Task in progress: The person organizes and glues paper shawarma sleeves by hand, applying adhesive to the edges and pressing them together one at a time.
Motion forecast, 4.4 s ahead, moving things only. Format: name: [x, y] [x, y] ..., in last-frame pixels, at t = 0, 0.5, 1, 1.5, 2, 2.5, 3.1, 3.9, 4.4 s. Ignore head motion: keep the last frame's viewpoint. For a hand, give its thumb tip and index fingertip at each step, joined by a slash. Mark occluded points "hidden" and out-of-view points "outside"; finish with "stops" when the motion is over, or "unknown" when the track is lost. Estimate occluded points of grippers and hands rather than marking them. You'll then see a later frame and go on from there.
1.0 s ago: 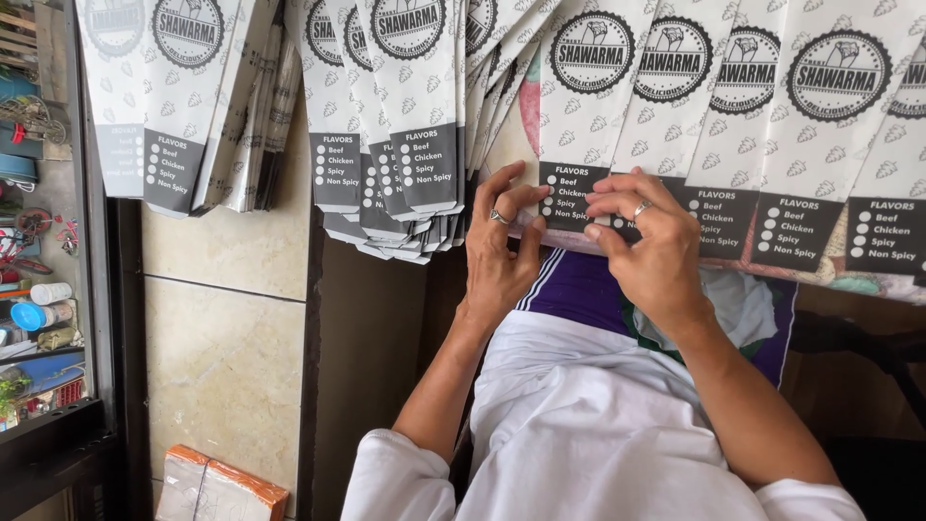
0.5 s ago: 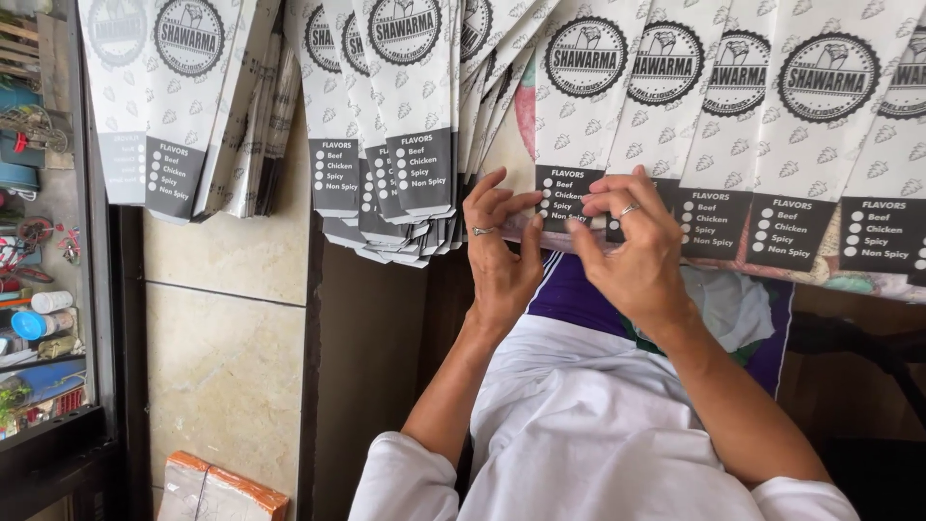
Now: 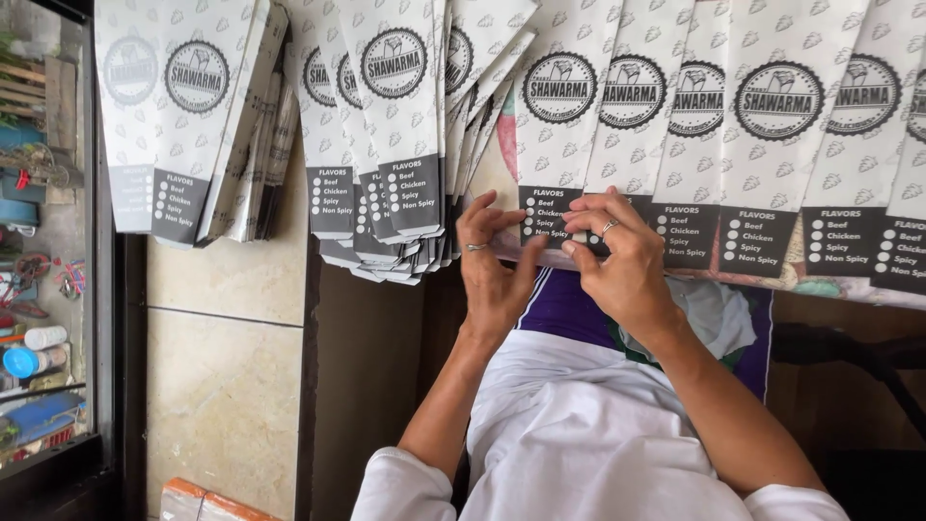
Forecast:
shawarma paper sleeve: [557, 116] [556, 120] [554, 122] [559, 123] [560, 124] [560, 124] [560, 124] [556, 123] [587, 103]
shawarma paper sleeve: [628, 123] [628, 123] [628, 123] [628, 123] [628, 123] [628, 123] [628, 123] [628, 123] [616, 106]
shawarma paper sleeve: [693, 130] [693, 130] [693, 130] [693, 130] [693, 130] [693, 130] [693, 130] [693, 130] [670, 119]
shawarma paper sleeve: [912, 166] [912, 166] [912, 166] [912, 166] [912, 166] [912, 166] [912, 166] [912, 166] [877, 121]
shawarma paper sleeve: hidden outside outside outside outside outside outside outside [871, 135]
round grey and green rag: [702, 321] [702, 321] [702, 321] [702, 321] [698, 321] [678, 320] [684, 321] [709, 345] [709, 345]
left hand: [539, 234]/[503, 215] [537, 234]/[504, 214] [520, 235]/[514, 222] [535, 244]/[509, 220] [674, 350]/[679, 324] [648, 340]/[648, 323] [629, 327]/[643, 321] [611, 233]/[583, 173] [746, 202]/[670, 117]
right hand: [560, 240]/[569, 234] [552, 240]/[571, 235] [566, 240]/[571, 240] [559, 246]/[577, 246] [688, 344]/[709, 325] [698, 346]/[722, 346] [726, 348]/[735, 349] outside [761, 234]/[840, 167]

